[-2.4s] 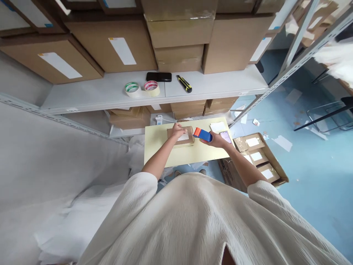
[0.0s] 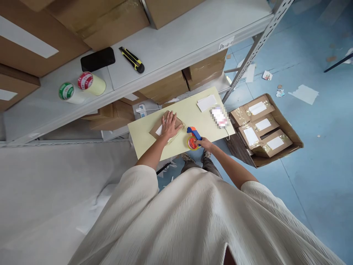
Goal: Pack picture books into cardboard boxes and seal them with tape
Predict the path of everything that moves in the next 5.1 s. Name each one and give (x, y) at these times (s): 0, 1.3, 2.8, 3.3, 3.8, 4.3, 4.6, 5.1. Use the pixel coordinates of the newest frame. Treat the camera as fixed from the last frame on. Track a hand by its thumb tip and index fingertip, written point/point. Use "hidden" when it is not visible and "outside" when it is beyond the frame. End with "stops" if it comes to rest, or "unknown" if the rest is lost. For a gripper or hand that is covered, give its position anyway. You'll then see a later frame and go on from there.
small cardboard box: (167, 128) (169, 132) (171, 119) (168, 119) (163, 118) (161, 116) (162, 116) (164, 116)
blue and orange tape dispenser: (194, 138) (197, 133) hidden (197, 135) (188, 123) (191, 135) (192, 134) (189, 130)
left hand: (182, 126)/(176, 112) (182, 122)/(183, 118) (175, 112)/(166, 104) (179, 127)/(175, 114) (176, 116)/(166, 109) (171, 109)/(162, 104) (171, 117)/(161, 107) (171, 121)/(160, 113)

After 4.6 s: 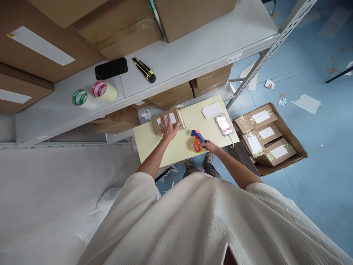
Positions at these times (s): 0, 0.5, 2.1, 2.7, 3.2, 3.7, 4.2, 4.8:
blue and orange tape dispenser: (197, 141) (195, 137) (194, 143) (196, 140) (194, 138) (196, 137) (193, 138) (195, 134)
left hand: (177, 123)/(168, 114) (177, 127)/(166, 119) (175, 119)/(168, 113) (178, 132)/(171, 123) (183, 129)/(179, 118) (183, 127)/(180, 117) stops
right hand: (199, 145)/(199, 144) (195, 142)/(197, 141) (196, 150)/(196, 147) (196, 146)/(197, 143) (196, 144)/(196, 141) (199, 143)/(198, 140) (195, 142)/(194, 138) (199, 141)/(196, 138)

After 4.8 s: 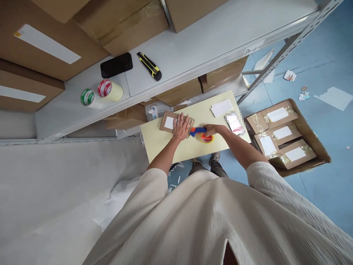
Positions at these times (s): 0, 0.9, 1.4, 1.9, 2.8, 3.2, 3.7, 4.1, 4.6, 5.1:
small cardboard box: (176, 124) (176, 133) (178, 135) (177, 135) (178, 135) (177, 137) (174, 134) stops
blue and orange tape dispenser: (202, 133) (209, 134) (201, 102) (196, 69) (194, 48) stops
left hand: (188, 125)/(187, 116) (185, 132)/(182, 122) (174, 143)/(177, 135) (175, 143)/(177, 135) (171, 139)/(170, 130) (166, 134)/(159, 126) (163, 141)/(161, 133) (170, 148)/(168, 137) (171, 138)/(171, 130) (204, 133)/(205, 126)
right hand: (206, 141)/(203, 137) (212, 135)/(215, 135) (208, 110)/(210, 103) (205, 79)/(204, 60) (185, 123)/(184, 117) (175, 136)/(179, 125) (182, 137)/(183, 126) (180, 142)/(180, 129) (201, 133)/(201, 126) (222, 121)/(221, 115)

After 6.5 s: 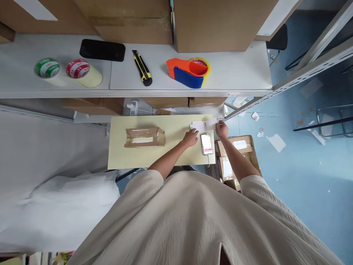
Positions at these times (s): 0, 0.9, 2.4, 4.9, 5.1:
white adhesive label: (212, 122) (220, 127) (130, 145) (112, 142) (112, 141)
left hand: (196, 138)/(200, 132) (200, 135)/(203, 124) (132, 145)/(128, 141) (93, 153)/(89, 152) (107, 144)/(107, 145)
right hand: (217, 123)/(217, 124) (225, 127)/(224, 129) (133, 145)/(133, 144) (122, 139)/(125, 139) (123, 141)/(126, 141)

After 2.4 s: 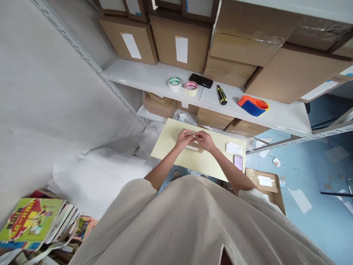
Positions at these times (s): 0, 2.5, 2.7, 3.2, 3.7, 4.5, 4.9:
white adhesive label: (194, 135) (180, 130) (183, 128) (192, 134) stops
left hand: (196, 136)/(191, 133) (158, 134)/(156, 133) (172, 131)/(171, 132) (185, 135)/(185, 132) (185, 138)/(188, 135) (190, 148)/(192, 136) (185, 139)/(183, 130)
right hand: (195, 137)/(194, 137) (187, 131)/(187, 132) (190, 131)/(191, 132) (201, 140)/(200, 140) (203, 145)/(199, 142) (194, 147)/(197, 137) (204, 144)/(207, 138)

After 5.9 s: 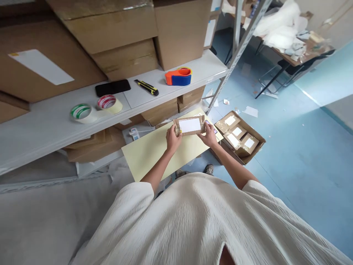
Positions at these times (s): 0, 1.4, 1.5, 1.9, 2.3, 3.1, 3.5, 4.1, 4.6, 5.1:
small cardboard box: (190, 126) (252, 147) (253, 148) (249, 148) (250, 149) (248, 151) (247, 152) (247, 152) (246, 152) (243, 153)
white adhesive label: (190, 125) (254, 143) (255, 144) (250, 144) (251, 144) hidden hidden hidden hidden hidden
left hand: (180, 134)/(175, 124) (245, 145)/(243, 138) (247, 147)/(246, 142) (242, 149)/(242, 147) (245, 153)/(245, 149) (240, 150)/(240, 148) (239, 150)/(240, 147) (244, 151)/(244, 148) (241, 153)/(243, 152) (239, 155)/(240, 153)
right hand: (197, 133)/(204, 121) (259, 152)/(269, 144) (259, 152)/(269, 144) (252, 149)/(261, 143) (250, 148)/(260, 142) (242, 148)/(248, 142) (240, 148)/(246, 142) (241, 152)/(248, 143) (243, 154)/(246, 148) (241, 156)/(241, 152)

